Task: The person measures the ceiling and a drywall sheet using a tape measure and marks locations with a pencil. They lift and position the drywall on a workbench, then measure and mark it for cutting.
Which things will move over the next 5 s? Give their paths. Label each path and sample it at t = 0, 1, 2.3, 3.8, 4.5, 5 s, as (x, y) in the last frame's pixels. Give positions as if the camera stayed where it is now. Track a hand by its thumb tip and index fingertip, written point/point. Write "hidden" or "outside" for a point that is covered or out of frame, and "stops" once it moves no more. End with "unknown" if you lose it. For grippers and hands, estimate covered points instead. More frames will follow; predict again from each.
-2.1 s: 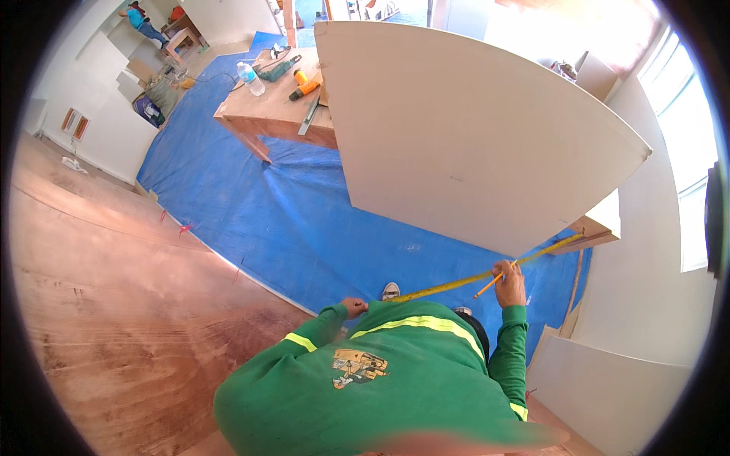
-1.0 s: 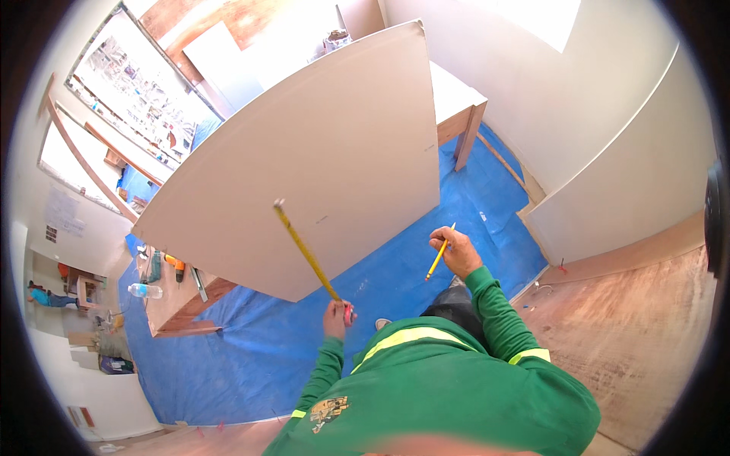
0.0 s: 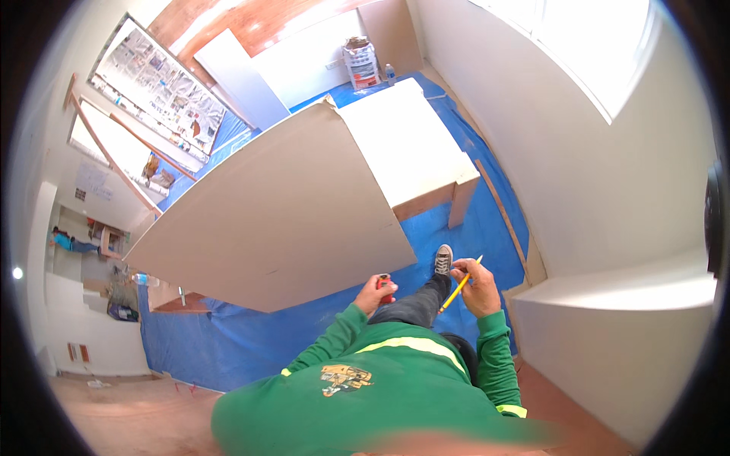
large white drywall sheet: (279, 217) (279, 217) (279, 217) (285, 255) (295, 245) (338, 218)
red tape measure with yellow blade: (386, 288) (427, 122) (417, 152) (437, 135) stops
yellow pencil: (459, 287) (528, 147) (421, 139) (213, 206) (265, 144) (323, 98)
left hand: (394, 283)/(389, 277) (409, 152)/(403, 140) (426, 174)/(414, 177) (395, 231)/(379, 220) (396, 226)/(389, 224) (446, 200)/(440, 203)
right hand: (456, 272)/(460, 265) (519, 137)/(518, 134) (410, 140)/(412, 145) (237, 205)/(233, 212) (272, 151)/(275, 150) (326, 105)/(329, 111)

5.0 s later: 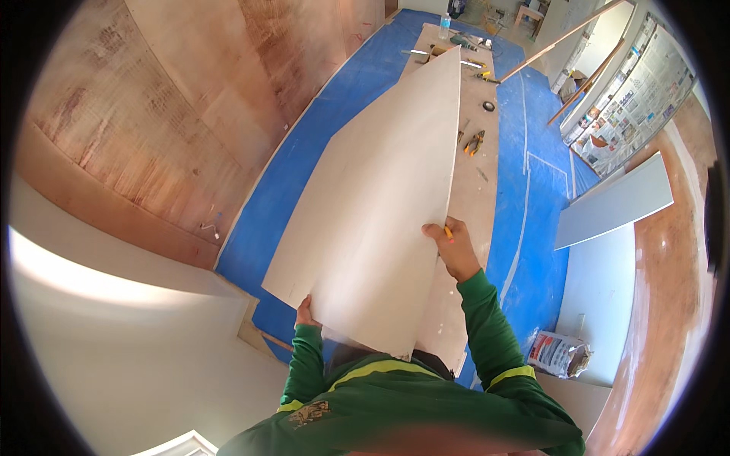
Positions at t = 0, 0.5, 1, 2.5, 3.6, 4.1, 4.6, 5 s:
large white drywall sheet: (376, 205) (379, 246) (384, 247) (396, 234) (390, 212) (384, 239) (389, 212) (389, 212)
yellow pencil: (448, 233) (489, 281) (530, 287) (529, 326) hidden hidden (455, 357) (451, 331)
left hand: (310, 293)/(316, 290) (308, 320)/(312, 315) (357, 343)/(362, 336) (248, 320)/(256, 324) (259, 267)/(272, 263) (270, 275)/(278, 278) (352, 323)/(328, 311) (344, 334)/(327, 319)
right hand: (429, 228)/(426, 230) (464, 274)/(461, 273) (504, 281)/(500, 280) (525, 316)/(524, 322) (521, 284)/(520, 291) (522, 287)/(523, 293) (453, 348)/(445, 345) (442, 326)/(434, 321)

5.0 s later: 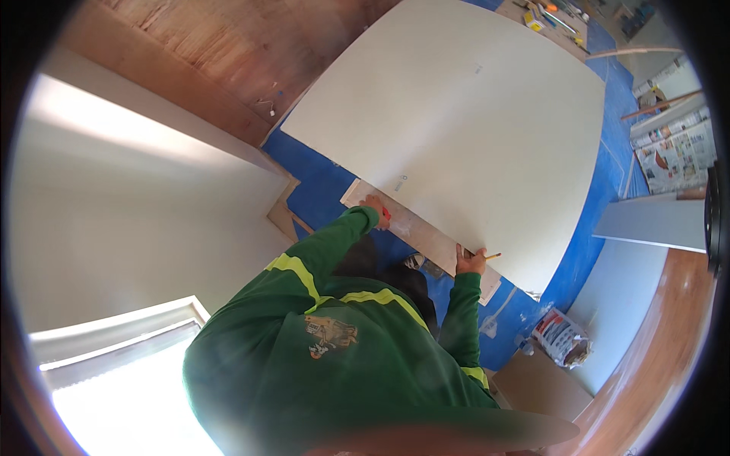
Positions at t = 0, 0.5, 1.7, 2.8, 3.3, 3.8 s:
red tape measure with yellow blade: (384, 213) (305, 235) (274, 145) hidden (256, 124) (264, 94)
yellow pencil: (492, 256) (503, 265) (431, 251) (370, 223) (376, 179) (315, 141)
left hand: (387, 224)/(373, 205) (311, 229)/(312, 229) (283, 129)/(280, 137) (294, 148)/(294, 152) (268, 113)/(271, 119) (277, 90)/(281, 95)
right hand: (485, 247)/(478, 241) (494, 258)/(486, 251) (436, 246)/(435, 246) (372, 217)/(377, 218) (379, 172)/(381, 173) (321, 137)/(329, 143)

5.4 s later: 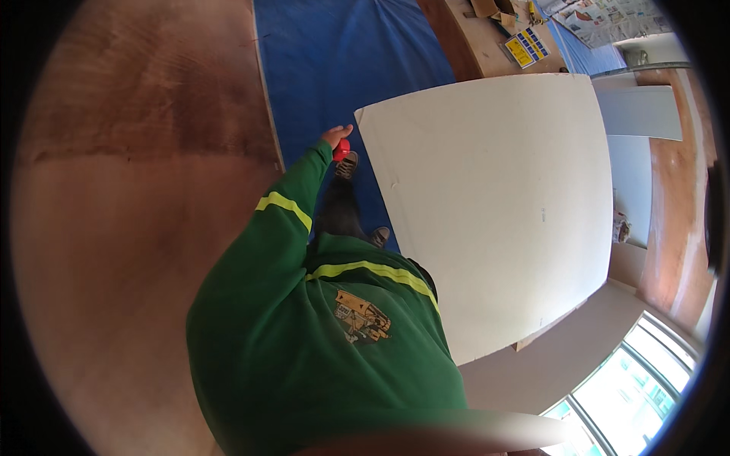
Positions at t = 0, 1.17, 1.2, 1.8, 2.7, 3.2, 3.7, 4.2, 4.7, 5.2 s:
red tape measure with yellow blade: (341, 149) (346, 140) (346, 139) (418, 142) (403, 145) (396, 150) (386, 148) (375, 147) (304, 152) (361, 146)
yellow pencil: hidden (443, 296) (445, 292) (432, 158) (415, 157) (417, 174) (433, 176) (396, 140) (581, 221) hidden
left hand: (351, 125)/(344, 125) (365, 121)/(358, 137) (362, 119)/(355, 135) (427, 156)/(425, 138) (419, 137)/(412, 133) (411, 138)/(406, 155) (383, 172)/(368, 158) (395, 129)/(384, 133) (293, 147)/(290, 146) (380, 136)/(372, 145)
right hand: (430, 342)/(437, 344) (441, 288)/(446, 290) (444, 284)/(449, 286) (429, 144)/(424, 147) (418, 151)/(416, 149) (414, 164)/(414, 161) (434, 166)/(432, 169) (398, 144)/(394, 137) (573, 205)/(567, 205) (482, 209)/(472, 205)

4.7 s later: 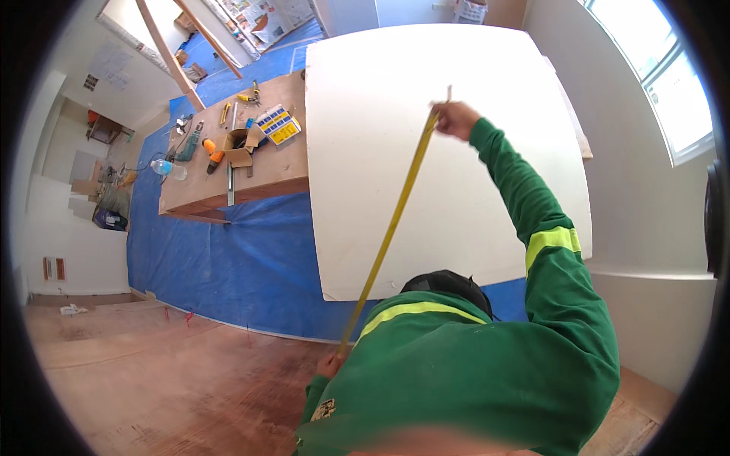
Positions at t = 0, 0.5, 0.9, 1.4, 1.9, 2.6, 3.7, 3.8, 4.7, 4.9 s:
red tape measure with yellow blade: (336, 363) (355, 297) (344, 233) (336, 230) (329, 233) (338, 239) (337, 282) (338, 282) (341, 289) (340, 288)
yellow pencil: (448, 98) hidden hidden hidden hidden (482, 206) (314, 170) (314, 175) stops
left hand: (340, 350)/(340, 351) (350, 279)/(357, 287) (342, 216)/(347, 225) (333, 212)/(337, 220) (326, 214)/(330, 223) (332, 220)/(335, 233) (337, 273)/(339, 285) stops
right hand: (430, 109)/(430, 116) (429, 205)/(427, 210) (494, 233)/(490, 236) (499, 231)/(496, 234) (492, 218)/(489, 220) (462, 202)/(455, 212) (316, 189)/(319, 188) (318, 192)/(321, 190) stops

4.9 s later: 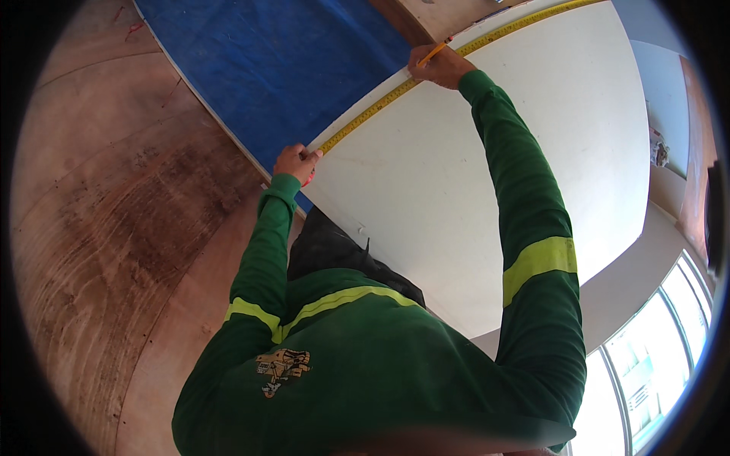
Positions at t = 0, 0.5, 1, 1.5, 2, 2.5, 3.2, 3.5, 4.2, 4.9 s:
red tape measure with yellow blade: (309, 171) (310, 172) (310, 172) (321, 165) (385, 212) (422, 289) (461, 305) (468, 307) (456, 311) (444, 316)
yellow pencil: (432, 55) (433, 53) (432, 53) (517, 173) (395, 335) (392, 361) (412, 375) (456, 376) (528, 339) (529, 328)
left hand: (321, 151)/(307, 162) (321, 151)/(307, 162) (322, 151)/(307, 162) (332, 158)/(326, 163) (408, 200)/(405, 203) (441, 285)/(437, 286) (476, 301)/(472, 302) (481, 303)/(477, 305) (469, 306)/(461, 305) (451, 315)/(445, 316)
right hand: (412, 72)/(416, 70) (414, 71)/(415, 70) (413, 72)/(416, 71) (491, 152)/(486, 152) (394, 321)/(392, 320) (396, 352)/(396, 351) (415, 366)/(414, 365) (458, 367)/(457, 366) (520, 336)/(520, 332) (517, 329)/(518, 325)

